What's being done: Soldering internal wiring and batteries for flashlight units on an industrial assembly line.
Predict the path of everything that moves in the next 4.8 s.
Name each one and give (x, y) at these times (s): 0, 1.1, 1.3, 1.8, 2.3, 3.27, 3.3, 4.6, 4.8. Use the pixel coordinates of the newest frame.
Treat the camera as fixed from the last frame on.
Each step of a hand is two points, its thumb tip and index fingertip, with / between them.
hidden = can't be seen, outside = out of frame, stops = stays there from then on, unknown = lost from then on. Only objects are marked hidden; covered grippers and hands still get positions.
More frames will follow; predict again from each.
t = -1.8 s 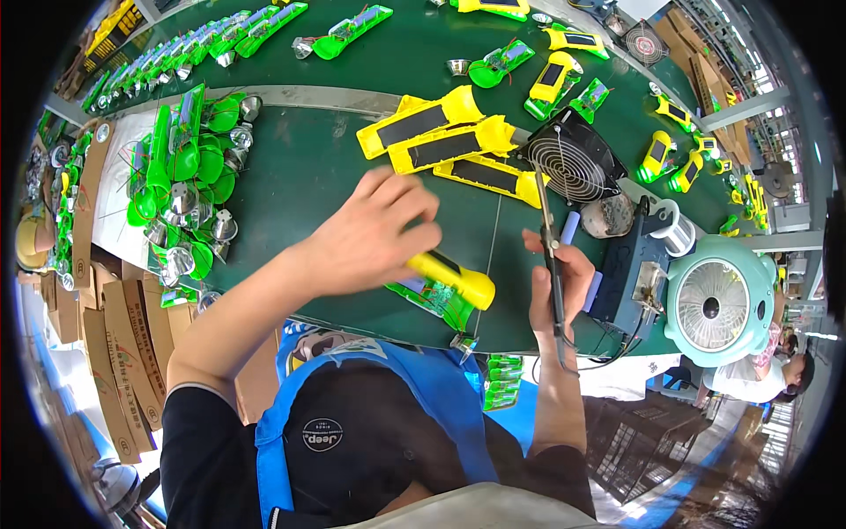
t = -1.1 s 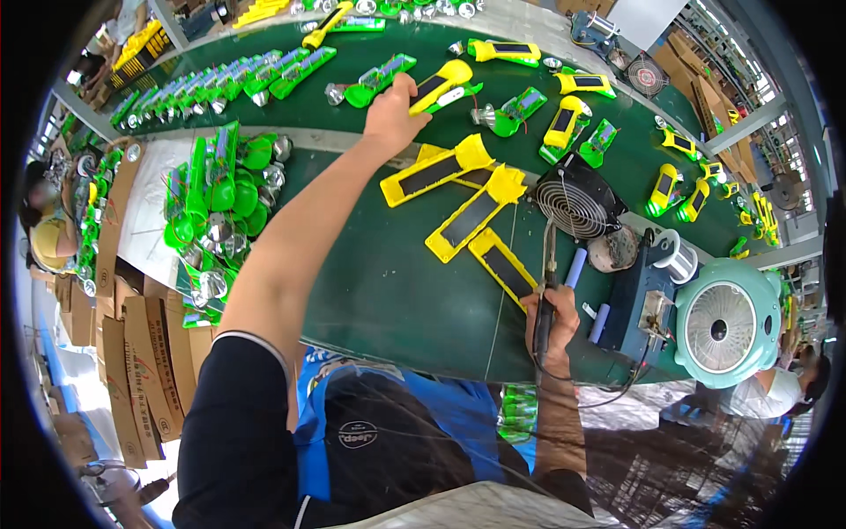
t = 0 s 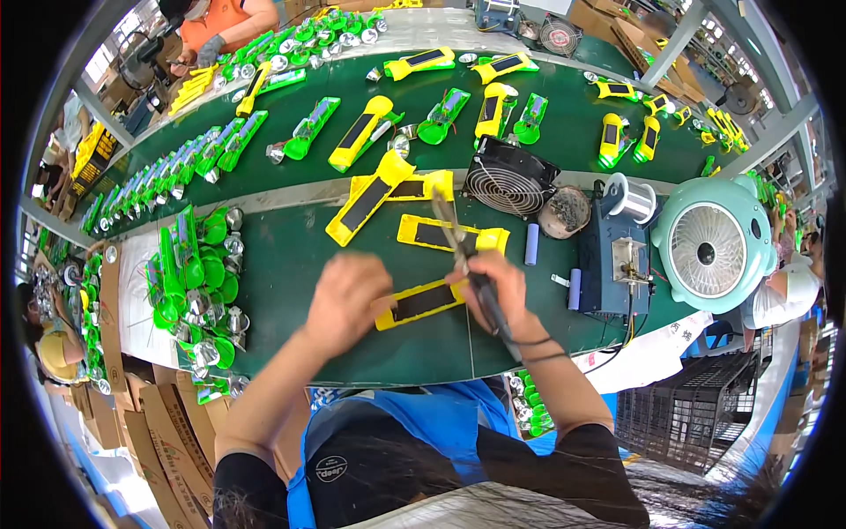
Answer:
soldering iron: (481, 288) (447, 290) (447, 289) (472, 292) (506, 280) (488, 295) (486, 295) (516, 270) (539, 316)
green flashlight half with battery: (531, 118) (530, 119) (481, 75) (450, 64) (167, 437) hidden hidden hidden hidden
green flashlight half with battery: (443, 115) (443, 115) (443, 115) (438, 113) (192, 462) hidden hidden hidden hidden
green flashlight half with battery: (311, 128) (311, 128) (311, 128) (311, 128) (311, 128) (311, 128) (311, 128) (383, 311) (401, 312)
yellow flashlight shell with solar panel: (423, 303) (420, 300) (421, 301) (424, 311) (427, 299) (421, 301) (422, 303) (394, 277) (394, 277)
left hand: (387, 289)/(384, 274) (552, 132)/(544, 118) (517, 92)/(507, 75) (452, 102)/(460, 67) (180, 439)/(158, 432) (187, 419)/(173, 423) (176, 416)/(162, 417) (384, 335)/(369, 294) (382, 309)/(383, 289)
right hand: (458, 279)/(466, 259) (434, 299)/(443, 274) (437, 299)/(441, 278) (459, 292)/(460, 273) (482, 270)/(486, 242) (469, 301)/(473, 290) (465, 303)/(468, 291) (489, 268)/(503, 241) (539, 333)/(551, 309)

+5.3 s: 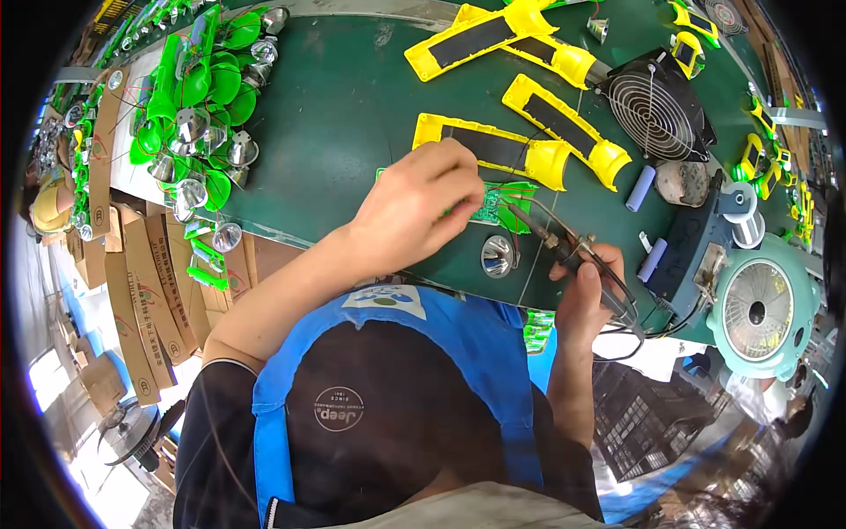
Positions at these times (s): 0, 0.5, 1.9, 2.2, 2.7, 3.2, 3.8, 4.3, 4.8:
soldering iron: (575, 258) (576, 267) (625, 240) (621, 214) (566, 182) (589, 229) (578, 219) (580, 226) (567, 225)
green flashlight half with battery: (486, 205) (488, 203) (490, 204) (482, 209) (440, 222) stops
yellow flashlight shell with solar panel: (490, 148) (490, 148) (490, 148) (490, 148) (515, 153) (497, 184) stops
left hand: (470, 205)/(470, 197) (460, 205)/(463, 199) (458, 204)/(462, 198) (450, 207)/(452, 199) (489, 152)/(492, 143) (441, 159)/(444, 156) (450, 155)/(451, 156) stops
right hand: (588, 259)/(585, 250) (571, 260)/(574, 256) (627, 248)/(637, 225) (615, 212)/(630, 192) (536, 161)/(561, 138) (586, 221)/(584, 211) (558, 206)/(559, 203) (584, 222)/(583, 212) (560, 216)/(563, 208)

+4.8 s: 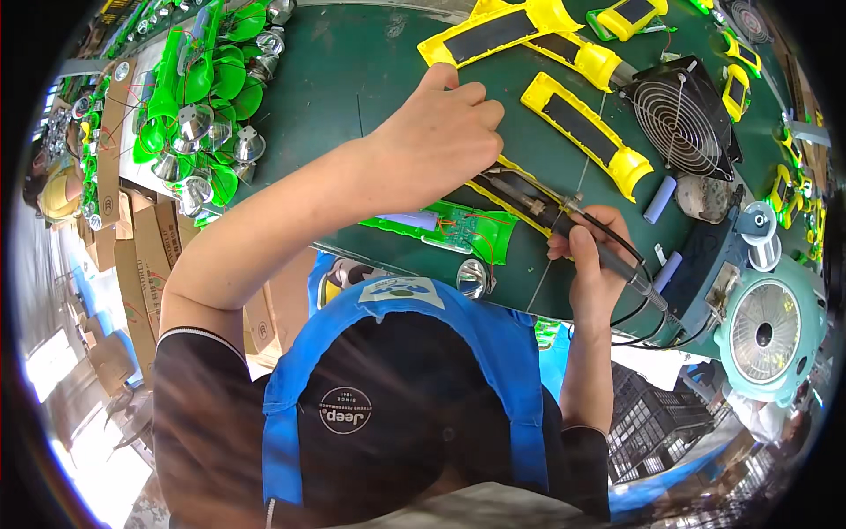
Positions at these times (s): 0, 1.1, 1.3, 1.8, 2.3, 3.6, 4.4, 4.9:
soldering iron: (582, 235) (603, 244) (620, 251) (605, 242) (600, 214) (626, 266) (609, 271) (601, 269)
yellow flashlight shell with solar panel: (510, 193) (519, 196) (519, 193) (523, 196) (528, 196) (502, 200) stops
left hand: (464, 151)/(462, 155) (460, 154)/(462, 154) (462, 154)/(462, 155) (468, 170)/(473, 169) (511, 225)/(517, 222) (497, 218)/(507, 211) stops
right hand: (575, 226)/(579, 217) (607, 246)/(612, 232) (631, 260)/(631, 243) (612, 250)/(617, 233) (605, 218)/(611, 197) (640, 269)/(625, 254) (604, 265)/(606, 255) (595, 280)/(610, 257)

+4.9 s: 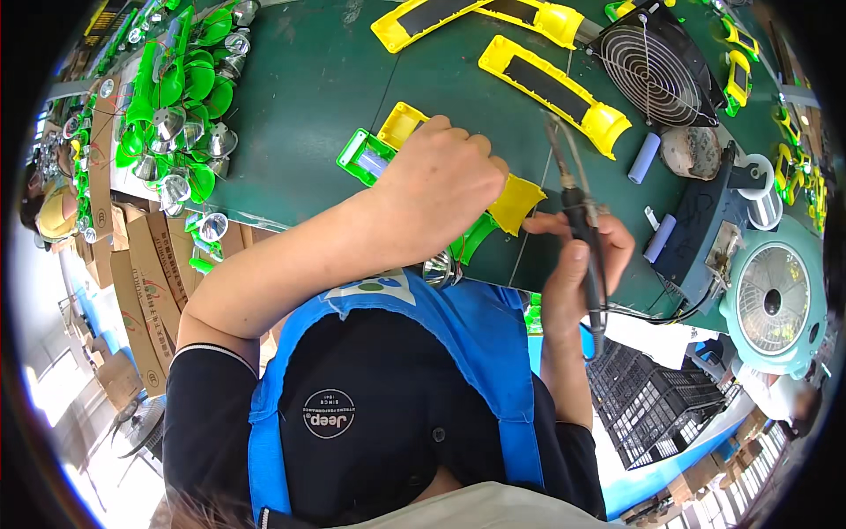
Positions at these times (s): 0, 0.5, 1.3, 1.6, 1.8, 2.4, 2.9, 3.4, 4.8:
soldering iron: (582, 231) (553, 223) (566, 227) (574, 225) (578, 227) (571, 236) (557, 244) (555, 245) (569, 250)
green flashlight half with battery: (456, 227) (456, 227) (456, 227) (456, 227) (456, 227) (438, 218) (446, 226) stops
left hand: (466, 188)/(472, 180) (466, 188)/(469, 182) (467, 184)/(469, 180) (468, 182)/(467, 180) (388, 103)/(387, 96) (407, 209)/(410, 208) (420, 209)/(410, 208) (417, 204)/(418, 202) (419, 208)/(416, 204)
right hand: (575, 243)/(591, 218) (535, 233)/(562, 208) (555, 231)/(572, 208) (572, 230)/(582, 209) (579, 232)/(589, 209) (590, 247)/(582, 224) (556, 238)/(555, 218) (548, 247)/(554, 224) (571, 253)/(571, 231)

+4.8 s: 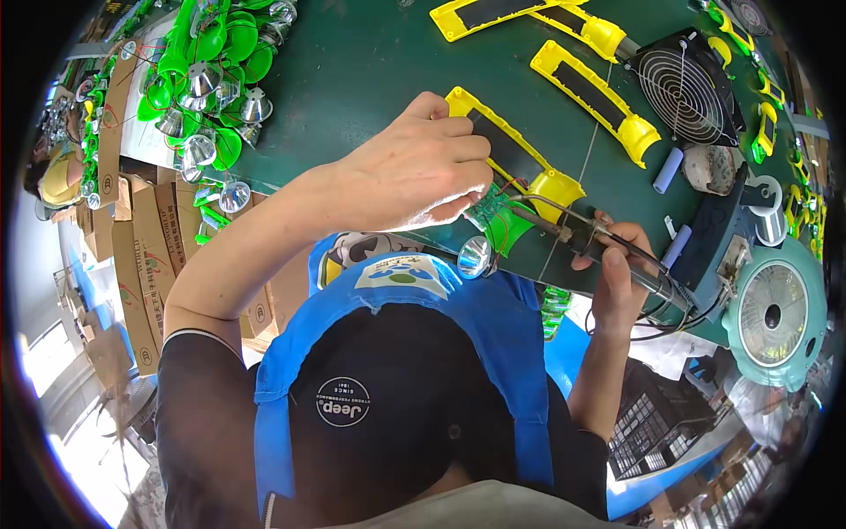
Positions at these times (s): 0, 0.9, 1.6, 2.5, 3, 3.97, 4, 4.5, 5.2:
soldering iron: (601, 247) (623, 160) (613, 207) (616, 157) (635, 251) (607, 225) (607, 224) (617, 220) (664, 205)
green flashlight half with battery: (486, 209) (488, 226) outside outside stops
yellow flashlight shell with solar panel: (513, 149) (496, 191) outside outside stops
yellow flashlight shell with solar panel: (594, 97) (594, 97) (570, 145) (538, 98) (542, 86) stops
green flashlight half with battery: hidden outside outside (402, 142) (520, 146) (521, 150) (521, 150) (521, 150) (442, 171)
left hand: (463, 194)/(462, 188) (429, 208)/(464, 168) outside (423, 168)/(419, 86) (506, 129)/(522, 115) (493, 155)/(501, 146) (493, 155)/(501, 146) (495, 156)/(501, 146) (518, 170)/(523, 145)
right hand: (605, 250)/(602, 230) (601, 155)/(631, 138) (588, 189)/(619, 178) (596, 143)/(613, 123) (643, 265)/(643, 243) (603, 217)/(607, 211) (602, 218)/(607, 211) (624, 225)/(625, 211) (652, 209)/(671, 194)

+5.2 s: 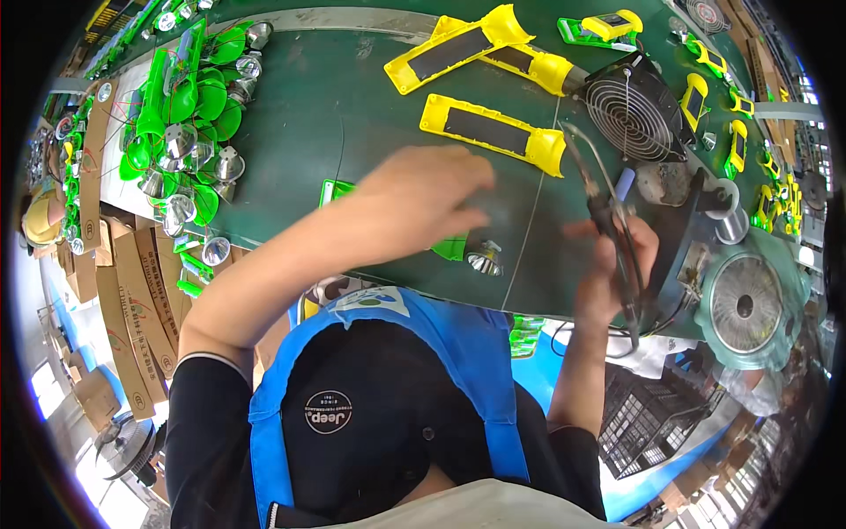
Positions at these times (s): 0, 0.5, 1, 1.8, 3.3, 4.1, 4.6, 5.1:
soldering iron: (612, 231) (556, 209) (570, 210) (562, 212) (599, 217) (546, 198) (549, 201) (594, 228)
yellow flashlight shell with solar panel: (492, 132) (493, 177) (492, 189) (492, 189) (512, 194) (489, 201) (487, 201) (474, 190)
green flashlight half with battery: (403, 225) (432, 235) stops
left hand: (472, 216)/(476, 192) (453, 172)/(446, 181) (442, 163)/(445, 164) (443, 169)/(449, 167) (449, 218)/(446, 214) (480, 213)/(471, 199) (479, 198)/(471, 190) (473, 208)/(481, 196)
right hand: (600, 237)/(620, 220) (534, 200)/(559, 184) (566, 199)/(560, 195) (553, 205)/(555, 200) (603, 217)/(606, 204) (555, 206)/(553, 182) (557, 207)/(556, 186) (603, 233)/(597, 212)

